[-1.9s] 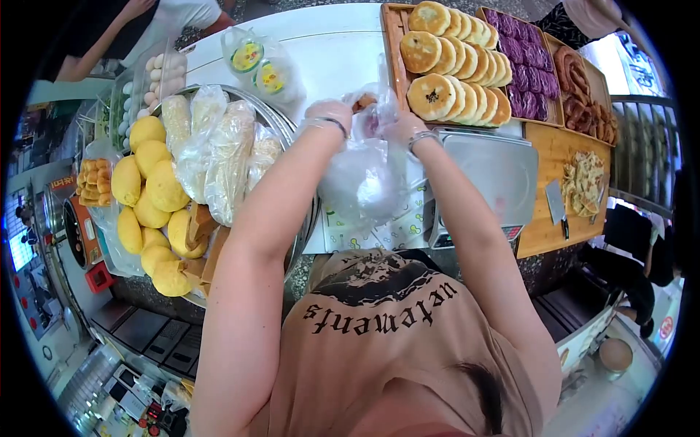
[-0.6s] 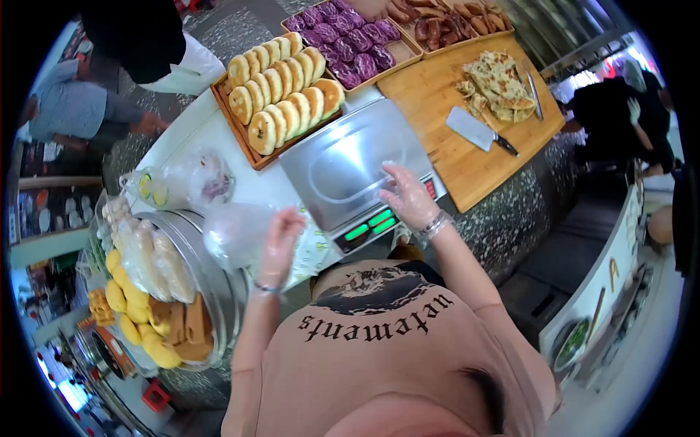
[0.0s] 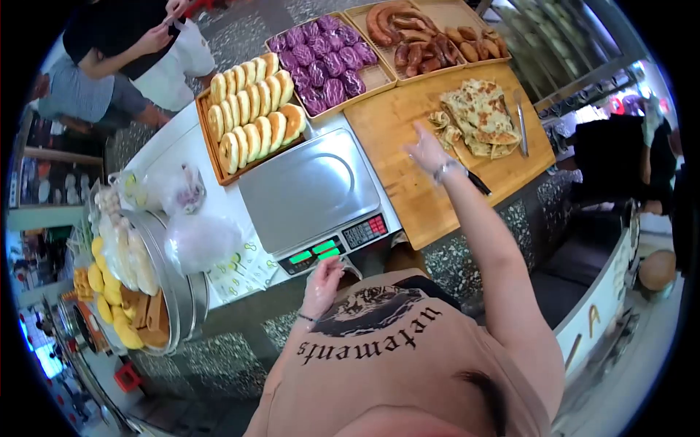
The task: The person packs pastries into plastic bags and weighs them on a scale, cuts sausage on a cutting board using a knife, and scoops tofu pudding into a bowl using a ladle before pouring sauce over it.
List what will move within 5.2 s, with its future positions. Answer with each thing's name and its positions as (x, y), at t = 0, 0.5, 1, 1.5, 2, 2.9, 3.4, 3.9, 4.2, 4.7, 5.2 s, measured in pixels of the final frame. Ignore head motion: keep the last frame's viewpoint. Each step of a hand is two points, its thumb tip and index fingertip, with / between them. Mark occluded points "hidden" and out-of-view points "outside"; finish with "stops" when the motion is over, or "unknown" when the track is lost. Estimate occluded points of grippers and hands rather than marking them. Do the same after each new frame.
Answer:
steel cleaver with black handle: (460, 168) (460, 168) (460, 168) (460, 168) (435, 164) (433, 163) (420, 145) (423, 153) stops
reddish-brown sausage chunk: hidden hidden (410, 121) (432, 205) (434, 194) (428, 177) (425, 183) (384, 266) (352, 287) (339, 295) (339, 293)
left hand: (338, 273)/(338, 260) (411, 268)/(404, 263) (424, 266)/(416, 260) (432, 218)/(421, 204) (438, 208)/(424, 196) (430, 184)/(423, 175) (431, 191)/(419, 185) (396, 268)/(384, 264) (363, 289)/(352, 285) (350, 300)/(337, 295) (348, 298)/(336, 293)
right hand: (404, 148)/(416, 127) (392, 54)/(387, 47) (418, 128)/(405, 121) (437, 211)/(423, 199) (461, 184)/(465, 169) (458, 176)/(460, 174) (439, 158)/(445, 149) (383, 223)/(381, 209) (375, 220)/(374, 216) (380, 214)/(383, 207) (389, 253)/(371, 238)

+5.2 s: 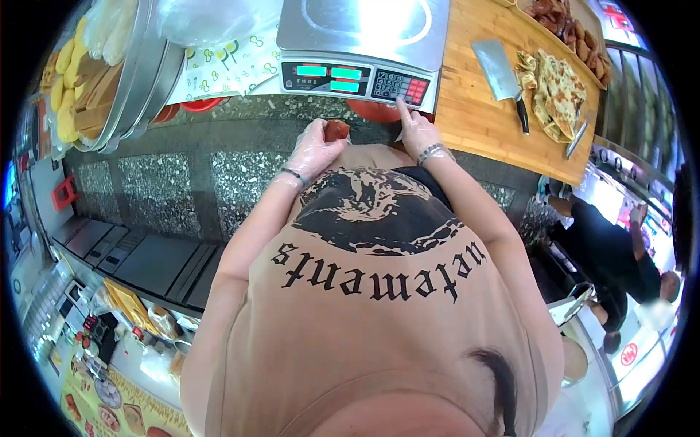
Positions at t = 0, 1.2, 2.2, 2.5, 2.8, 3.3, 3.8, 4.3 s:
reddish-brown sausage chunk: (336, 131) (326, 63) (374, 14) stops
left hand: (343, 142)/(331, 130) (334, 74)/(327, 57) outside outside (275, 10)/outside (351, 81)/(330, 30) (326, 94)/(293, 49) (340, 80)/(330, 40)
right hand: (410, 127)/(402, 99) (432, 133)/(452, 105) (454, 136)/(483, 115) (449, 131)/(479, 108) (447, 130)/(476, 107) (398, 81)/(399, 37) (371, 73)/(378, 29) (406, 75)/(403, 56)

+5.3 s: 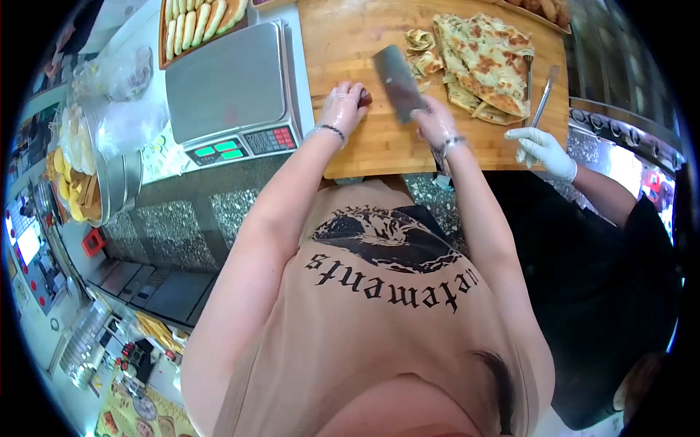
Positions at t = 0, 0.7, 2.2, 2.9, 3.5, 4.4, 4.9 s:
steel cleaver with black handle: (399, 84) (368, 100) (367, 86) (366, 87) (368, 87) (346, 97) (350, 75)
reddish-brown sausage chunk: (362, 98) (358, 102) (208, 92) (161, 145) (161, 145) (207, 99) (242, 145)
left hand: (362, 108)/(360, 92) (358, 113)/(352, 98) (211, 97)/(206, 82) (123, 176)/(92, 177) (131, 161)/(97, 160) (213, 97)/(205, 86) (243, 145)/(245, 139)
right hand: (413, 113)/(412, 106) (390, 130)/(388, 121) (378, 113)/(387, 102) (376, 114)/(386, 108) (378, 114)/(387, 106) (372, 140)/(356, 113) (365, 111)/(366, 84)

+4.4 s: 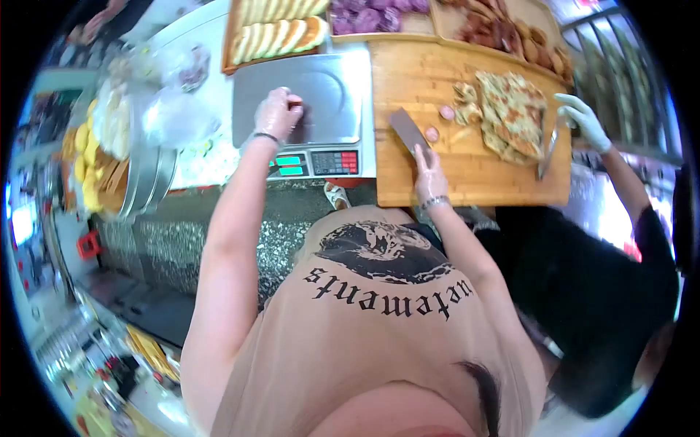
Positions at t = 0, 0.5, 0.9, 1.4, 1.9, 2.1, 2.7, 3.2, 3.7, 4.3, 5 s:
steel cleaver with black handle: (410, 133) (411, 116) stops
reddish-brown sausage chunk: (295, 106) (337, 154) (270, 117) (197, 83) (160, 87) (149, 73) (170, 65) (181, 53) (181, 51) (146, 21) (111, 23)
plastic bag with purple bun and brown pastries: (186, 66) (186, 66) (186, 66) (186, 66) (188, 65) (189, 66) (205, 63) (200, 60) (207, 72) (181, 65) (180, 71)
left hand: (297, 107)/(291, 94) (345, 153)/(340, 149) (242, 133)/(234, 105) (134, 97)/(136, 91) (176, 89)/(183, 89) (175, 89)/(182, 92) (190, 75)/(191, 70) (168, 68)/(164, 59) (169, 59)/(170, 57) (130, 69)/(131, 60) (86, 144)/(85, 128)
right hand: (428, 173)/(419, 148) (421, 148)/(424, 125) (248, 110)/(255, 99) (192, 72)/(205, 66) (152, 79)/(167, 72) (146, 64)/(156, 60) (168, 62)/(172, 62) (178, 59)/(189, 48) (178, 61)/(186, 57) (150, 15)/(156, 14) (109, 18)/(113, 17)

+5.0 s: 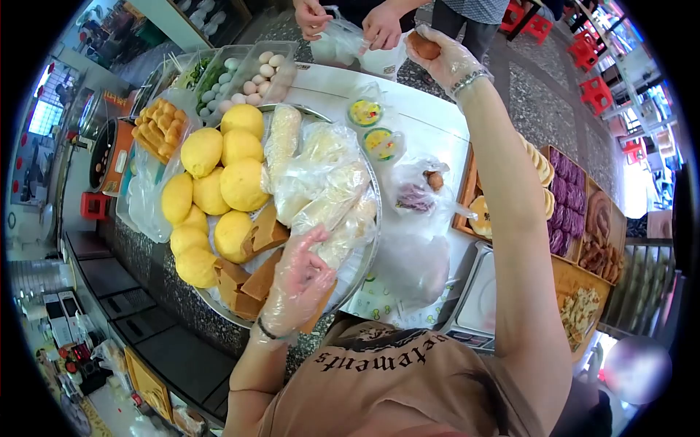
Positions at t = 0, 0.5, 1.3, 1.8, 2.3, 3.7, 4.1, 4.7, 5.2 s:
reddish-brown sausage chunk: (424, 46) (457, 175) (418, 168) (427, 170) hidden hidden hidden hidden hidden
plastic bag with purple bun and brown pastries: (419, 189) (419, 189) (419, 189) (424, 191) (410, 187) hidden (428, 206) stops
puffy translucent bag of food: (413, 265) (413, 265) (413, 265) (413, 265) (413, 265) (455, 242) (442, 331) (424, 301) (437, 304)
left hand: (331, 276)/(320, 226) (414, 291)/(420, 248) (437, 235)/(439, 206) (422, 160)/(418, 138) (420, 158)/(414, 153) (439, 276)/(440, 255) (422, 350)/(433, 325) (427, 339)/(446, 309) (448, 314)/(449, 315)
right hand: (423, 29)/(416, 30) (463, 161)/(453, 159) (417, 176)/(421, 169) (458, 213)/(460, 204) (413, 180)/(416, 174) (428, 287)/(431, 263) (463, 377)/(489, 290) (444, 336)/(436, 334) (427, 367)/(424, 370)

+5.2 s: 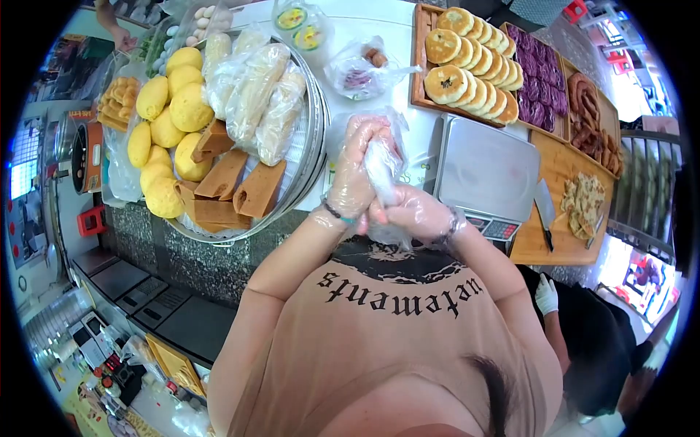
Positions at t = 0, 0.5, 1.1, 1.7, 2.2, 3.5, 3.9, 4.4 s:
plastic bag with purple bun and brown pastries: (360, 71) (360, 71) (360, 71) (360, 71) (360, 71) (356, 71) (367, 52) (374, 63)
puffy translucent bag of food: (382, 147) (392, 149) (388, 149) (403, 128) (387, 127) (373, 139) stops
left hand: (387, 143)/(388, 143) (389, 156)/(392, 140) (383, 152)/(381, 142) (411, 139)/(412, 119) (383, 98)/(388, 99) (345, 110)/(330, 82) (362, 10)/outside (354, 32)/(353, 33)
right hand: (379, 215)/(379, 221) (381, 219)/(377, 215) (393, 194)/(395, 156) (415, 126)/(414, 114) (402, 113)/(401, 98) (356, 60)/(358, 52) (381, 91)/(382, 78) (418, 89)/(413, 90)

